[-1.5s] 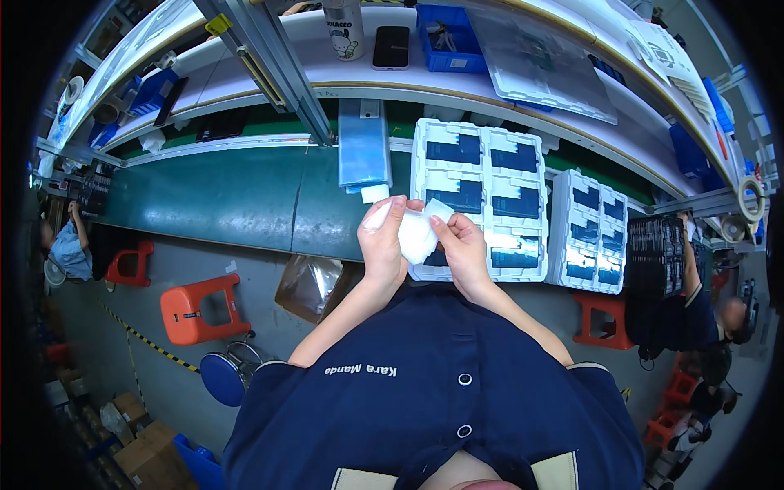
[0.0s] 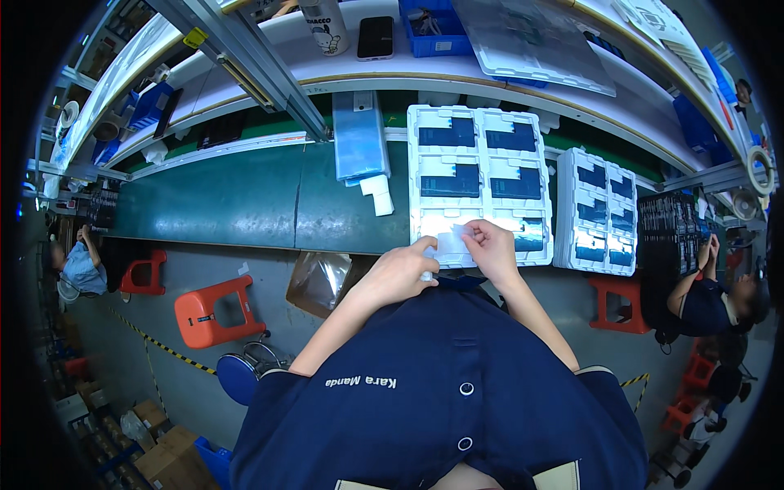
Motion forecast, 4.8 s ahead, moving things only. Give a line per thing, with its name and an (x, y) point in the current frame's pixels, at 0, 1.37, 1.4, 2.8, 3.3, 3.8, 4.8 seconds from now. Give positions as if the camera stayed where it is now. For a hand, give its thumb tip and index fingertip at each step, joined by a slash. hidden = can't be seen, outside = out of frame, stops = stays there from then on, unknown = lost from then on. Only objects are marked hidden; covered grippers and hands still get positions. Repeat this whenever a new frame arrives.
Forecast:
bunch of thin white sheets: (429, 263) (417, 232) (418, 230) (421, 217) (425, 215) (429, 185) (426, 160)
dark notched panel: (457, 282) (452, 237) stops
dark notched panel: (450, 184) (450, 184) (450, 184) (450, 229) (455, 224) (460, 190) (447, 194)
left hand: (432, 284)/(429, 275) (429, 224)/(432, 196) (424, 215)/(426, 184) (422, 227)/(424, 219) (428, 225)/(428, 218) (438, 195)/(437, 185) (428, 140)/(427, 137)
right hand: (465, 237)/(467, 227) (468, 231)/(477, 209) (464, 229)/(473, 208) (463, 187)/(460, 174) (465, 189)/(458, 177) (483, 168)/(481, 160) (445, 161)/(452, 151)

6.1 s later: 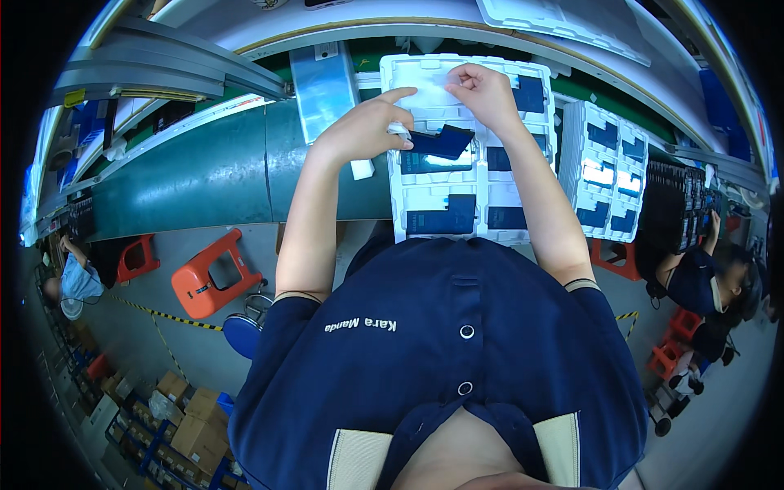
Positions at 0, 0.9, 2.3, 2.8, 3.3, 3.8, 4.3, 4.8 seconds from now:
bunch of thin white sheets: (398, 130) (402, 91) (455, 59) (484, 102) (483, 129) (480, 94) (498, 137) (498, 159)
dark notched panel: (440, 143) (439, 93) (448, 96) stops
dark notched panel: (527, 96) (527, 96) (527, 96) (527, 102) (523, 148) (512, 95) stops
translucent white sheet: hidden hidden (540, 80) (533, 73) (501, 91) hidden hidden hidden
left hand: (405, 146)/(403, 136) (414, 100)/(411, 84) (483, 72)/(477, 55) (487, 114)/(483, 101) (488, 141)/(485, 131) (492, 102)/(493, 87) (505, 113)/(501, 98) (504, 130)/(500, 124)
right hand: (450, 89)/(451, 79) (491, 90)/(495, 85) (555, 93)/(557, 87) (539, 79)/(541, 73) (521, 97)/(521, 83) (540, 97)/(540, 89) (522, 142)/(518, 126) (536, 147)/(534, 144)

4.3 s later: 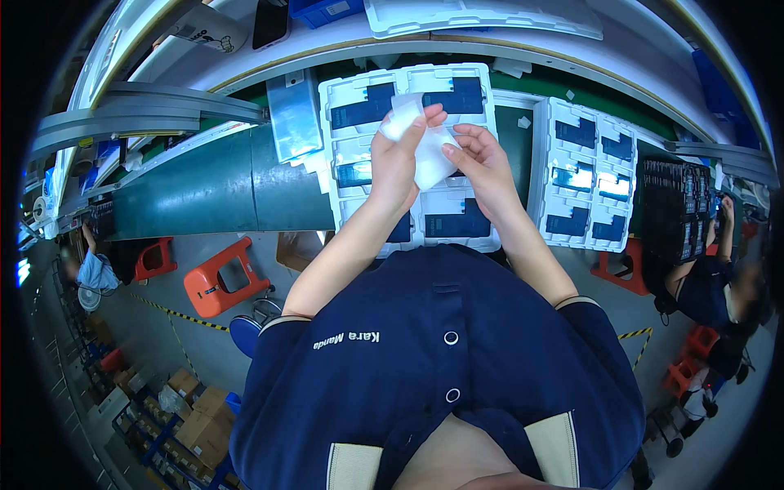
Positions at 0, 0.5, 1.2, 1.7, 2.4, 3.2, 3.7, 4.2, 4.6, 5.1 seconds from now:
bunch of thin white sheets: (423, 145) (424, 166) (425, 177) (420, 201) (427, 159) (424, 199) (431, 213) (419, 253) (429, 255) (426, 242)
dark notched panel: (454, 165) (454, 165) (458, 168) (457, 211) (459, 156) stops
dark notched panel: (457, 222) (457, 222) (457, 222) (457, 222) (457, 222) (457, 222) (464, 219) (455, 256) (463, 262) (458, 251)
translucent white sheet: hidden (443, 154) (461, 140) (446, 153) hidden hidden hidden hidden hidden hidden
translucent white sheet: hidden hidden hidden hidden hidden (445, 197) (494, 177) (451, 218) stops
left hand: (422, 119)/(423, 105) (421, 136)/(424, 131) (428, 187)/(419, 176) (426, 213)/(420, 203) (437, 167)/(440, 147) (421, 179)/(424, 171) (441, 243)/(436, 218) (413, 251)/(424, 245) (420, 255)/(434, 248) (424, 243)/(433, 236)
right hand: (448, 146)/(451, 130) (467, 150)/(468, 146) (495, 136)/(494, 125) (469, 159)/(467, 146) (503, 167)/(517, 149) (465, 195)/(462, 189) (516, 192)/(515, 178) (478, 218)/(475, 207) (477, 216)/(471, 207) (485, 213)/(489, 183)

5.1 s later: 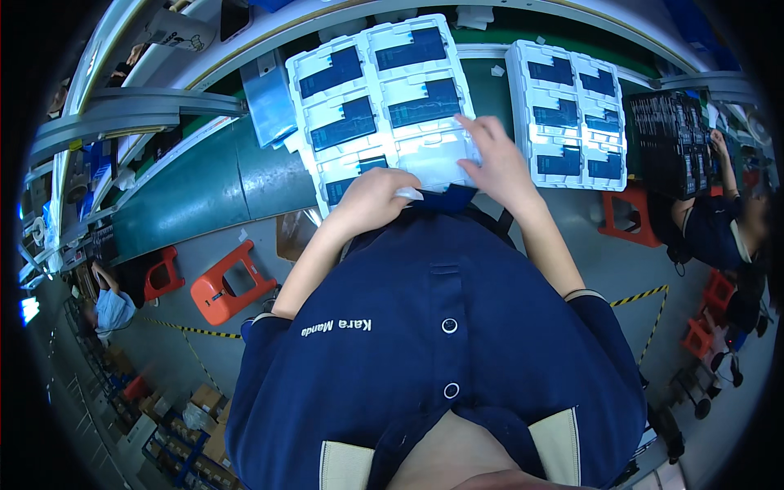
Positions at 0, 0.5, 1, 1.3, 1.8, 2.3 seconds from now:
bunch of thin white sheets: (410, 194) (414, 176) (381, 165) (371, 159) (328, 168) (314, 176)
dark notched panel: (446, 200) (447, 164) (440, 166) (440, 166) (440, 166) hidden
white plastic tray of dark panels: (573, 116) (574, 118) (576, 120) (587, 115) (538, 107) (421, 100)
left hand: (409, 195)/(416, 187) (412, 179)/(422, 166) (383, 170)/(389, 154) (374, 165)/(381, 150) (331, 172)/(336, 160) (320, 176)/(318, 162)
right hand: (468, 156)/(465, 124) (586, 167)/(584, 168) (599, 175)/(592, 174) (612, 166)/(613, 159) (569, 185)/(570, 170) (462, 166)/(466, 148)

